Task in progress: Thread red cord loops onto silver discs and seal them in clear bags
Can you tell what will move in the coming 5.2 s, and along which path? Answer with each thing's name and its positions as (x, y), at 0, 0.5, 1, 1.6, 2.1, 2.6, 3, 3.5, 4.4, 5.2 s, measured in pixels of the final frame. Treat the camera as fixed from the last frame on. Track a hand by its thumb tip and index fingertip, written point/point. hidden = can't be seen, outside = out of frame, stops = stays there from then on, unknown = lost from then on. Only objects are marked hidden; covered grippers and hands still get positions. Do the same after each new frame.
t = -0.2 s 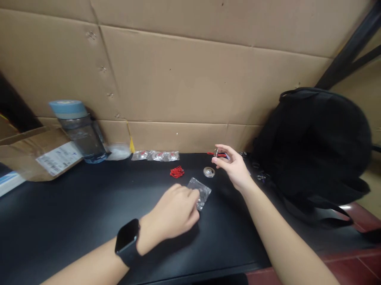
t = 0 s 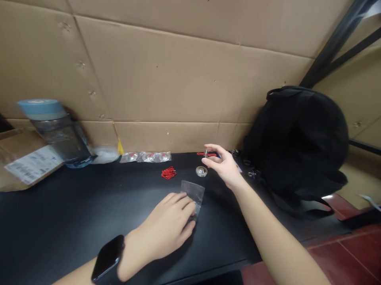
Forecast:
pair of silver discs with red loops: (206, 154) (211, 190) (207, 197) (198, 190) (195, 185) (186, 183) (188, 184) (186, 181) (180, 178) (188, 157)
clear plastic bag: (192, 196) (195, 193) (190, 190) (190, 189) (189, 189) (191, 192) (191, 194) (186, 181) (180, 178) (187, 157)
left hand: (194, 220)/(194, 220) (193, 221)/(203, 208) (194, 223)/(203, 209) (193, 227)/(204, 209) (192, 229)/(204, 209) (188, 226)/(198, 212) (177, 194)/(183, 188) (180, 184)/(176, 190) (174, 181)/(173, 168) (157, 170)/(157, 163)
right hand: (204, 160)/(205, 147) (214, 202)/(201, 183) (211, 210)/(203, 195) (203, 198)/(192, 188) (197, 195)/(189, 180) (192, 187)/(185, 174) (200, 190)/(196, 186) (196, 183)/(199, 184) (190, 183)/(185, 173) (196, 160)/(195, 150)

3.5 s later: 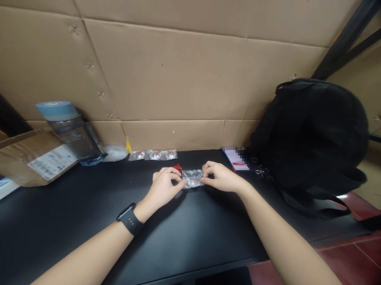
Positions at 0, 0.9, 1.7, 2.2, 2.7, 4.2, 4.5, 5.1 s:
pair of silver discs with red loops: (193, 178) (187, 175) (194, 155) (183, 153) stops
clear plastic bag: (193, 178) (187, 175) (193, 155) (183, 153) stops
left hand: (186, 182)/(182, 187) (181, 179)/(179, 166) (163, 167)/(164, 161) (165, 170)/(167, 165) (173, 175)/(173, 174) (179, 183)/(180, 183) (183, 185)/(182, 184) (180, 176)/(179, 179)
right hand: (202, 181)/(205, 181) (196, 181)/(191, 171) (202, 158)/(201, 148) (189, 154)/(192, 148) (206, 172)/(202, 162) (208, 170)/(206, 162) (206, 169)/(205, 163) (200, 173)/(198, 164)

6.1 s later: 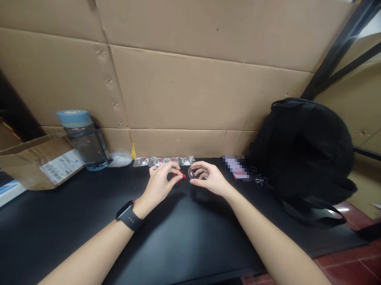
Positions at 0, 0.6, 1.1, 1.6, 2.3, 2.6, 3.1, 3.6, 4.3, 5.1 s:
silver disc: (192, 173) (183, 176) (182, 175) (185, 177) (190, 183) (195, 189) stops
silver disc: hidden hidden hidden hidden hidden hidden (209, 175) (209, 175) (208, 174) (201, 172)
red cord loop: (183, 177) (181, 177) (183, 174) (188, 175) (194, 180) (196, 186) stops
red cord loop: hidden hidden hidden hidden hidden hidden (176, 186) (175, 189) (178, 180) (180, 178)
left hand: (181, 175)/(179, 170) (182, 176)/(180, 171) (181, 175)/(179, 172) (182, 174)/(181, 169) (176, 183)/(180, 174) (173, 182)/(177, 182) (173, 185)/(176, 185) (174, 187)/(173, 189) (176, 178)/(176, 182) (179, 178)/(180, 173)
right hand: (192, 184)/(191, 168) (183, 187)/(185, 169) (184, 184)/(188, 171) (188, 176)/(188, 179) (196, 178)/(196, 181) (197, 183)/(197, 185) (210, 180)/(206, 174) (211, 182)/(207, 175) (209, 181)/(208, 175) (202, 180)/(201, 167)

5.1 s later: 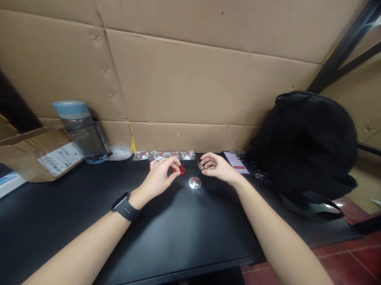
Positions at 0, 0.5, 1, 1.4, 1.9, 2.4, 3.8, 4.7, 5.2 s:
silver disc: (195, 183) (195, 183) (195, 183) (195, 183) (195, 183) (195, 183) (195, 180) (188, 173) (199, 159)
silver disc: (201, 165) (186, 170) (186, 169) (187, 168) (187, 169) (186, 171) (181, 181) (187, 172) (198, 160)
red cord loop: (195, 180) hidden hidden hidden hidden hidden (196, 176) (192, 173) (203, 160)
red cord loop: (180, 172) (182, 170) (183, 168) (184, 168) (184, 170) (187, 169) (181, 176) (182, 171) (193, 158)
left hand: (179, 172)/(180, 166) (182, 170)/(182, 166) (183, 169)/(181, 167) (181, 167)/(181, 170) (181, 169)/(182, 170) (178, 164)/(179, 164) (180, 178)/(189, 172) (185, 172)/(183, 164) (124, 156)/(127, 152)
right hand: (203, 174)/(202, 160) (186, 180)/(190, 161) (186, 179)/(191, 162) (186, 179)/(192, 162) (186, 179)/(192, 165) (188, 170)/(187, 173) (198, 178)/(196, 179) (188, 170)/(183, 164) (197, 163)/(195, 152)

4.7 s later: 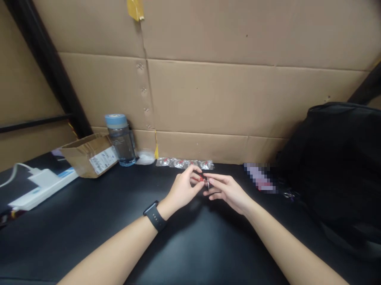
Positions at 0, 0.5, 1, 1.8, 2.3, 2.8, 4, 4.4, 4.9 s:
silver disc: (208, 184) (219, 171) (220, 171) (234, 164) (216, 179) (204, 208) (202, 212) (197, 211) (191, 205)
silver disc: (207, 183) (218, 171) (219, 171) (233, 164) (214, 179) (204, 210) (202, 214) (197, 212) (191, 206)
red cord loop: (211, 184) (223, 172) (224, 172) (238, 165) (219, 178) (204, 205) (200, 211) (195, 211) (191, 200)
red cord loop: (202, 180) (212, 169) (214, 168) (228, 163) (207, 181) hidden hidden hidden hidden
clear plastic bag: hidden hidden hidden (230, 208) (187, 197) (186, 197) (188, 200) stops
left hand: (204, 183)/(202, 174) (149, 162)/(152, 159) (142, 161)/(143, 163) (221, 225)/(221, 226) (182, 232)/(190, 216) (180, 227)/(195, 213) (174, 231)/(191, 215) (174, 241)/(191, 221) (174, 246)/(192, 222)
right hand: (209, 181)/(203, 174) (217, 174)/(215, 163) (219, 174)/(216, 163) (232, 166)/(230, 157) (215, 188)/(211, 175) (204, 218)/(202, 208) (204, 218)/(197, 215) (197, 218)/(193, 214) (196, 208)/(191, 208)

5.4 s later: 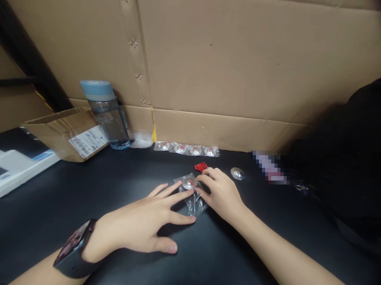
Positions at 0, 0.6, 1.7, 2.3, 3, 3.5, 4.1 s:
silver disc: (189, 183) (191, 183) (195, 186) (196, 183) (197, 179) (215, 167) (231, 156)
silver disc: (189, 184) (191, 184) (195, 186) (196, 184) (197, 179) (215, 167) (231, 156)
clear plastic bag: (190, 194) (194, 196) (195, 186) (195, 183) (195, 179) (214, 167) (231, 156)
left hand: (173, 252)/(196, 221) (181, 197)/(183, 190) (184, 183)/(186, 183) (183, 184)/(187, 173) (185, 180)/(182, 167) (178, 176)/(177, 167) (177, 181)/(179, 177)
right hand: (198, 186)/(197, 183) (205, 188)/(199, 185) (205, 188)/(194, 186) (202, 188)/(199, 179) (206, 181)/(206, 169) unknown

